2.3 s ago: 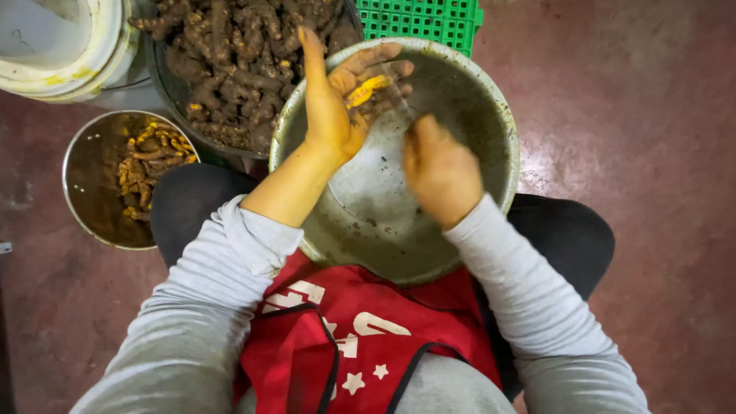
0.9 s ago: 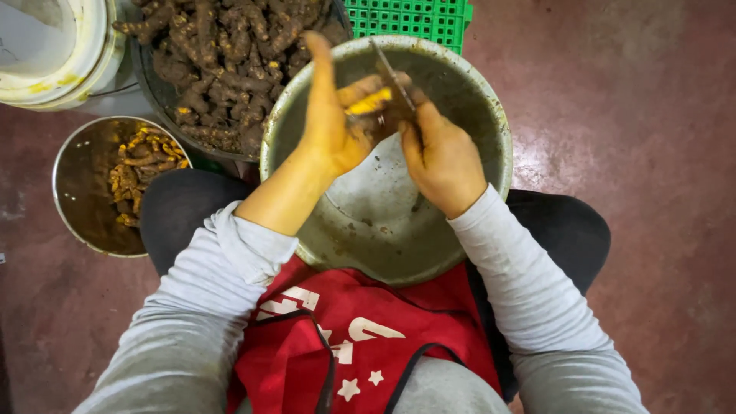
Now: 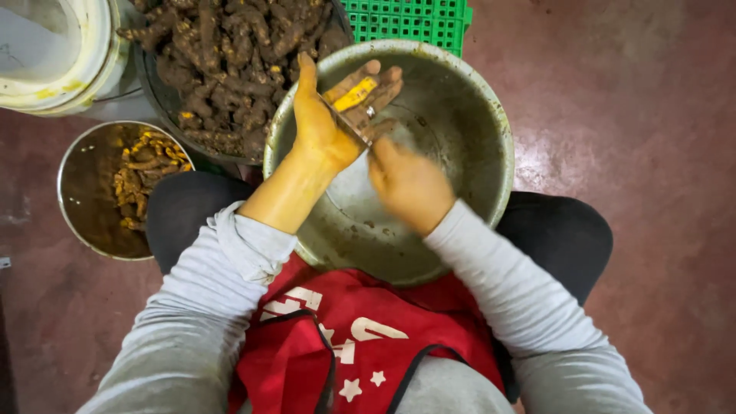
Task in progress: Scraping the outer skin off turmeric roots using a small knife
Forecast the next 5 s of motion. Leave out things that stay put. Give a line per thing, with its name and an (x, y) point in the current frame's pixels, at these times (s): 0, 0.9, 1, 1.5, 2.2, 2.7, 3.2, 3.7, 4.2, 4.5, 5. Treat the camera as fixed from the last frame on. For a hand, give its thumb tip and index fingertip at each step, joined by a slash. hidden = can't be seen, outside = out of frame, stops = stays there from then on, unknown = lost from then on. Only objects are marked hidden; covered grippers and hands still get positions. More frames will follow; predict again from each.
small knife: (354, 131) (444, 93) (446, 92) (396, 92) (378, 124) (390, 101) (413, 99) (432, 98) (401, 97) (398, 99) (375, 137)
small, mostly peeled turmeric root: (354, 94) (396, 121) (397, 121) (365, 100) (360, 96) (356, 94) (381, 111) (407, 115) (367, 95) stops
left hand: (300, 55)/(374, 67) (387, 94)/(422, 83) (417, 129)/(427, 82) (321, 59)/(390, 70) (308, 57)/(378, 64) (308, 55)/(377, 59) (335, 68)/(398, 62) (419, 144)/(429, 90) (330, 58)/(386, 70) (318, 58)/(366, 57) (349, 68)/(350, 43)
right hand: (370, 164)/(382, 159) (399, 112)/(428, 105) (407, 116)/(429, 101) (400, 122)/(417, 130) (381, 153)/(391, 149) (396, 130)/(410, 137) (383, 121)/(398, 116) (393, 119)/(417, 108) (404, 124)/(420, 127) (401, 132)/(411, 137) (379, 161)/(391, 159)

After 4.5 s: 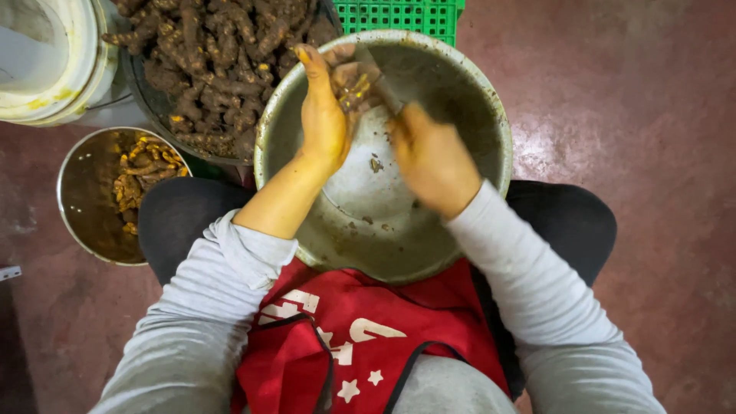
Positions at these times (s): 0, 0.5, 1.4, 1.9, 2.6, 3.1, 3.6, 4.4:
small knife: (388, 94) (366, 134) (368, 99) (350, 117) (370, 121) (344, 129) (387, 86) (393, 90)
small, mostly peeled turmeric root: (355, 91) (359, 89) (348, 103) (341, 94) (340, 90) (346, 92) (352, 93) (359, 96)
left hand: (301, 56)/(353, 52) (333, 65)/(336, 39) (292, 46)/(374, 63) (278, 53)/(366, 67) (278, 52)/(361, 57) (290, 46)/(375, 58) (302, 38)/(385, 55) (311, 41)/(389, 61)
right hand: (392, 128)/(403, 132) (370, 159)/(383, 156) (374, 131)/(389, 134) (361, 148)/(377, 148) (370, 146)/(382, 143) (353, 160)/(370, 158) (391, 119)/(409, 125) (395, 111)/(401, 112)

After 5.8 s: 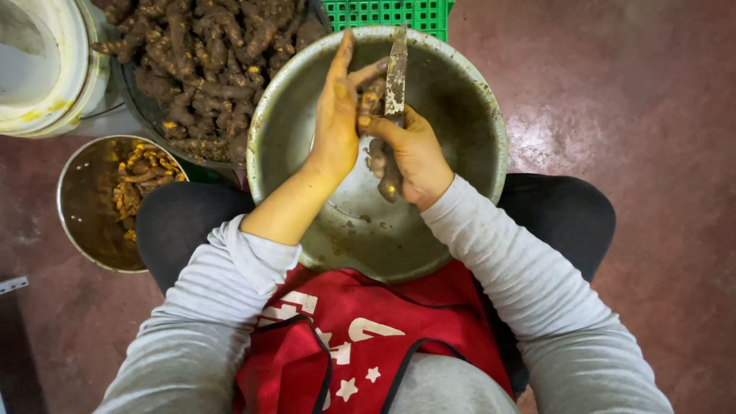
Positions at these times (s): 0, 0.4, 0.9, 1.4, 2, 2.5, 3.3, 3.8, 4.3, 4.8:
small knife: (394, 94) (387, 99) (375, 80) (364, 111) (400, 82) (396, 87) (358, 116) (343, 123) (360, 99) (340, 128)
small, mostly peeled turmeric root: (370, 101) (359, 101) (334, 91) (334, 91) (340, 89) (360, 101) (334, 92) (325, 94) (324, 91) (330, 88)
left hand: (339, 89)/(343, 35) (316, 78)/(353, 44) (261, 48)/(337, 45) (253, 49)/(340, 49) (283, 69)/(343, 44) (315, 62)/(363, 52) (260, 52)/(333, 44) (248, 52)/(334, 57) (258, 55)/(332, 58) (249, 44)/(331, 42)
right hand: (364, 125)/(378, 119) (359, 119)/(369, 120) (381, 104)/(399, 123) (368, 135)/(380, 136) (373, 106)/(385, 105) (359, 111)/(375, 105) (361, 146)/(362, 129) (353, 152)/(366, 147) (365, 127)/(382, 130) (350, 157)/(366, 154)

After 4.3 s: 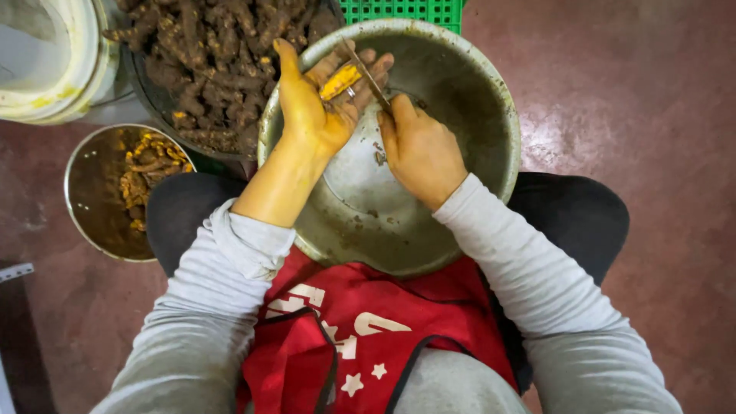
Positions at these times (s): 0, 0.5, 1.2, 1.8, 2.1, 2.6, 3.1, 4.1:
small knife: (376, 91) (355, 120) (386, 96) (410, 71) (422, 63) (408, 78) (386, 86) (411, 72)
small, mostly peeled turmeric root: (339, 82) (347, 78) (350, 87) (370, 85) (369, 90) (369, 77) stops
left hand: (275, 43)/(349, 48) (269, 30)/(349, 31) (278, 23)/(371, 39) (367, 121)/(369, 32) (370, 121)/(367, 26) (361, 91)/(394, 53) (356, 84)/(390, 53) (360, 82)/(386, 45)
right hand: (380, 120)/(396, 123) (364, 149)/(379, 146) (387, 123)/(392, 118) (412, 100)/(421, 116) (422, 86)/(442, 105) (405, 93)/(419, 104) (387, 107)/(396, 105) (410, 80)/(423, 101)

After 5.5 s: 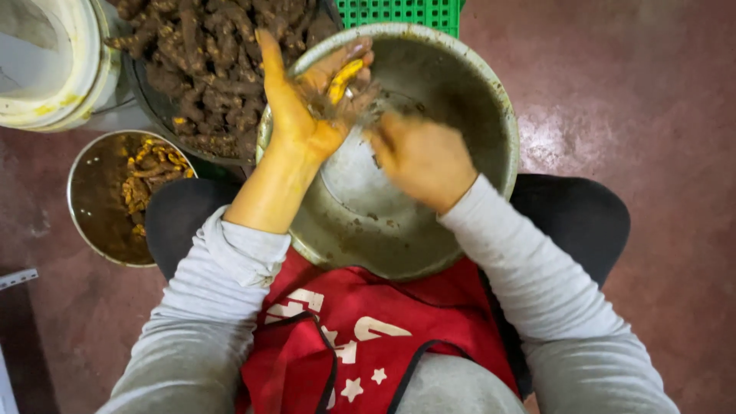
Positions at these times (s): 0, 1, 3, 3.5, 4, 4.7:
small knife: (354, 116) (390, 84) (369, 180) (381, 179) (384, 177) (379, 172)
left hand: (259, 38)/(362, 44) (343, 61)/(369, 36) outside unknown
right hand: (366, 138)/(391, 140) (393, 103)/(420, 116) (375, 205)/(386, 177) (386, 195)/(398, 178) (388, 197)/(401, 176) (387, 197)/(399, 169)

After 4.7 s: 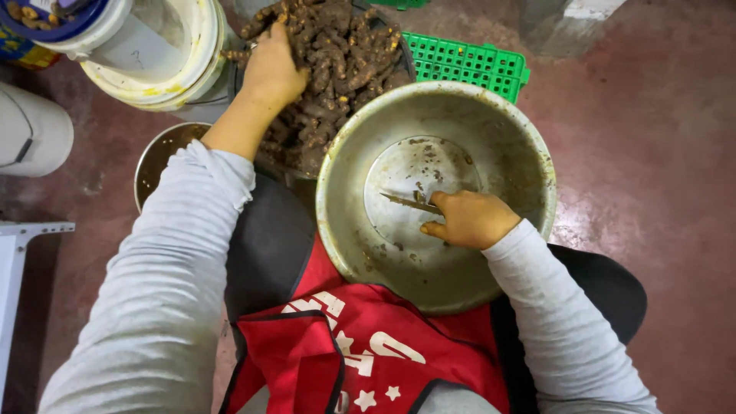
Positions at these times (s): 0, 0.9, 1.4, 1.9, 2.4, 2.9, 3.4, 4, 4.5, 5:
small knife: (422, 206) (464, 150) (455, 161) (454, 161) (459, 147) (418, 181) (446, 158) (453, 157) (438, 158) (468, 136)
left hand: (305, 72)/(281, 39) (413, 120)/(450, 124) (418, 109)/(447, 117) (408, 101)/(446, 116) (381, 94)/(443, 115) (378, 97)/(437, 113) (424, 121)/(444, 118) (425, 127)/(441, 123) (426, 120)/(442, 117) (436, 128)/(445, 113)
right hand: (424, 229)/(440, 207) (462, 179)/(471, 182) (451, 184)/(456, 181) (449, 186)/(460, 187) (450, 180)/(456, 179) (426, 197)/(436, 200) (440, 176)/(452, 181) (445, 168)/(451, 177) (434, 175)/(442, 183) (456, 157)/(474, 169)

